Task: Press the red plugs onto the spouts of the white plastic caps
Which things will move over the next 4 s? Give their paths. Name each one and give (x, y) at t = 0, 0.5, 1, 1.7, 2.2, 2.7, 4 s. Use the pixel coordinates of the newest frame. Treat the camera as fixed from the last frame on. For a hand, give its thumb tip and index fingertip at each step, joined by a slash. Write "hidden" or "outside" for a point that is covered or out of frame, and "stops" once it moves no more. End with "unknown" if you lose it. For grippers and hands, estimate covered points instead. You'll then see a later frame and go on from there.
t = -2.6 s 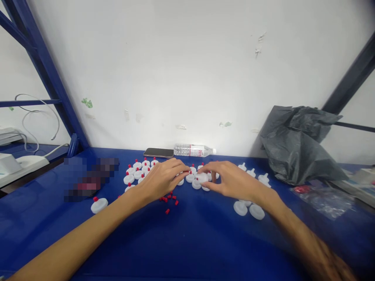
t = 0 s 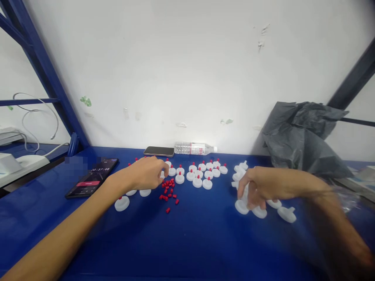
white plastic spout cap: hidden (207, 202) (203, 174) (199, 172) (196, 175) (198, 175) hidden
left hand: (159, 178)/(165, 178) (160, 177)/(163, 180) (185, 172)/(189, 170) (189, 173)/(193, 170) (181, 174)/(194, 175) (181, 174)/(194, 175) (157, 173)/(151, 175)

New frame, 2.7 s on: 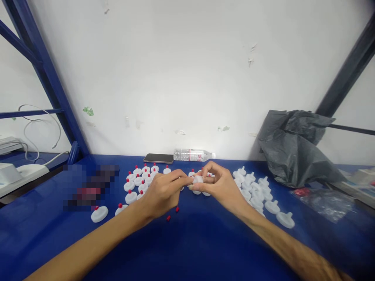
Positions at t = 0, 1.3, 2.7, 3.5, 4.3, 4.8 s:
white plastic spout cap: hidden hidden hidden (195, 175) (194, 179) (206, 175)
small red plug: hidden hidden hidden (187, 177) (188, 178) (199, 173)
left hand: (181, 182)/(193, 182) (158, 180)/(152, 183) (160, 187)/(163, 187) (187, 178)/(184, 177) (185, 177)/(185, 185) (187, 175)/(184, 182)
right hand: (191, 189)/(206, 179) (223, 156)/(224, 166) (212, 167)/(215, 168) (196, 180)/(189, 170) (196, 182)/(187, 172) (202, 176)/(198, 174)

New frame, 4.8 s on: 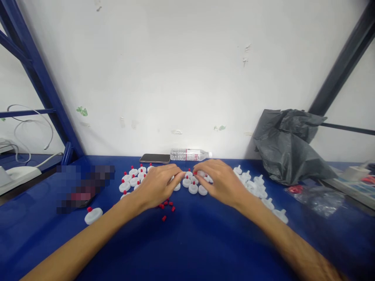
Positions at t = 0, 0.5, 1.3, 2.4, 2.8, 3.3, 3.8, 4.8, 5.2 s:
white plastic spout cap: (202, 174) (219, 182) (214, 187) stops
white plastic spout cap: hidden hidden (232, 176) (192, 179) (191, 179) (192, 181) (211, 165) (218, 181) (218, 181)
small red plug: (195, 173) (204, 176) (216, 181) stops
left hand: (183, 175)/(180, 181) (168, 184)/(165, 188) (168, 178)/(169, 181) unknown
right hand: (198, 175)/(193, 173) (215, 177)/(219, 177) (230, 176)/(230, 175) (188, 183)/(192, 175) (185, 187)/(195, 179) (185, 192)/(194, 183) (206, 167)/(205, 166) (227, 176)/(228, 178) (224, 171)/(229, 174)

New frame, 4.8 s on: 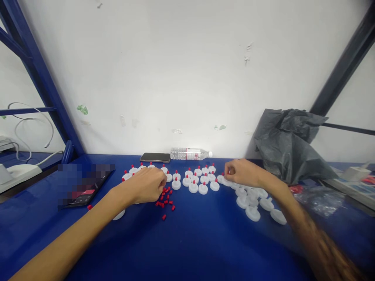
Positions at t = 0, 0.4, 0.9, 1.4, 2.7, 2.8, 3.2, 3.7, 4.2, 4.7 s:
white plastic spout cap: hidden (233, 172) (226, 159) (194, 179) (202, 168) (218, 159) (223, 165) (224, 165) (219, 171) (219, 171)
small red plug: hidden hidden hidden hidden (194, 166) (211, 159) (223, 160) (222, 163) (220, 166) (220, 166)
right hand: (227, 176)/(228, 177) (224, 170)/(229, 173) (225, 158)/(226, 159) (190, 185)/(190, 178) (201, 169)/(195, 166) (213, 160)/(211, 159) (223, 161)/(223, 162) (227, 162)/(225, 163) (229, 165)/(231, 165) (234, 174)/(235, 173)

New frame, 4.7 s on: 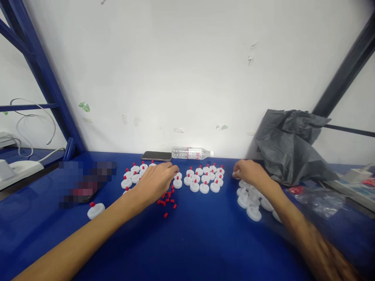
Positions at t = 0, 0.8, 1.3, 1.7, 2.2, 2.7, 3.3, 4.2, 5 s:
white plastic spout cap: (237, 175) (218, 157) (196, 176) (195, 174) (195, 178) (183, 192) (183, 190) stops
white plastic spout cap: (240, 170) (240, 170) (240, 170) (240, 170) (240, 170) (238, 169) (237, 169) (207, 165) (195, 177)
small red plug: hidden hidden hidden (188, 171) (190, 174) (187, 179) (184, 183) stops
left hand: (173, 173)/(176, 175) (177, 169)/(183, 166) (183, 176)/(192, 174) (184, 175)/(189, 171) (185, 174)/(190, 175) (183, 185)/(182, 188) (183, 182)/(186, 181) (175, 173)/(177, 173) (179, 177)/(191, 174)
right hand: (236, 174)/(236, 173) (218, 162)/(215, 152) (197, 182)/(190, 170) (195, 181)/(191, 168) (193, 185)/(189, 182) (224, 152)/(224, 156) (235, 167)/(235, 168) (213, 168)/(201, 167) (210, 183)/(187, 185)

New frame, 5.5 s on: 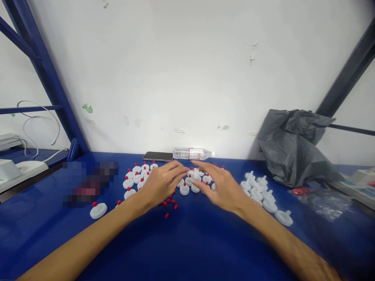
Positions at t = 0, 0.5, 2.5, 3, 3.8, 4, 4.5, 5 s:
white plastic spout cap: (196, 175) (194, 175) (196, 200) stops
white plastic spout cap: hidden hidden hidden (246, 163) (196, 179) stops
small red plug: hidden (188, 178) (197, 193) stops
left hand: (185, 174)/(190, 172) (186, 179)/(187, 181) (174, 186)/(174, 189) (174, 178)/(173, 182) (180, 181)/(190, 181) (181, 179)/(191, 178) (185, 178)/(187, 179) (185, 177)/(190, 181)
right hand: (196, 181)/(190, 164) (196, 184)/(187, 171) unknown

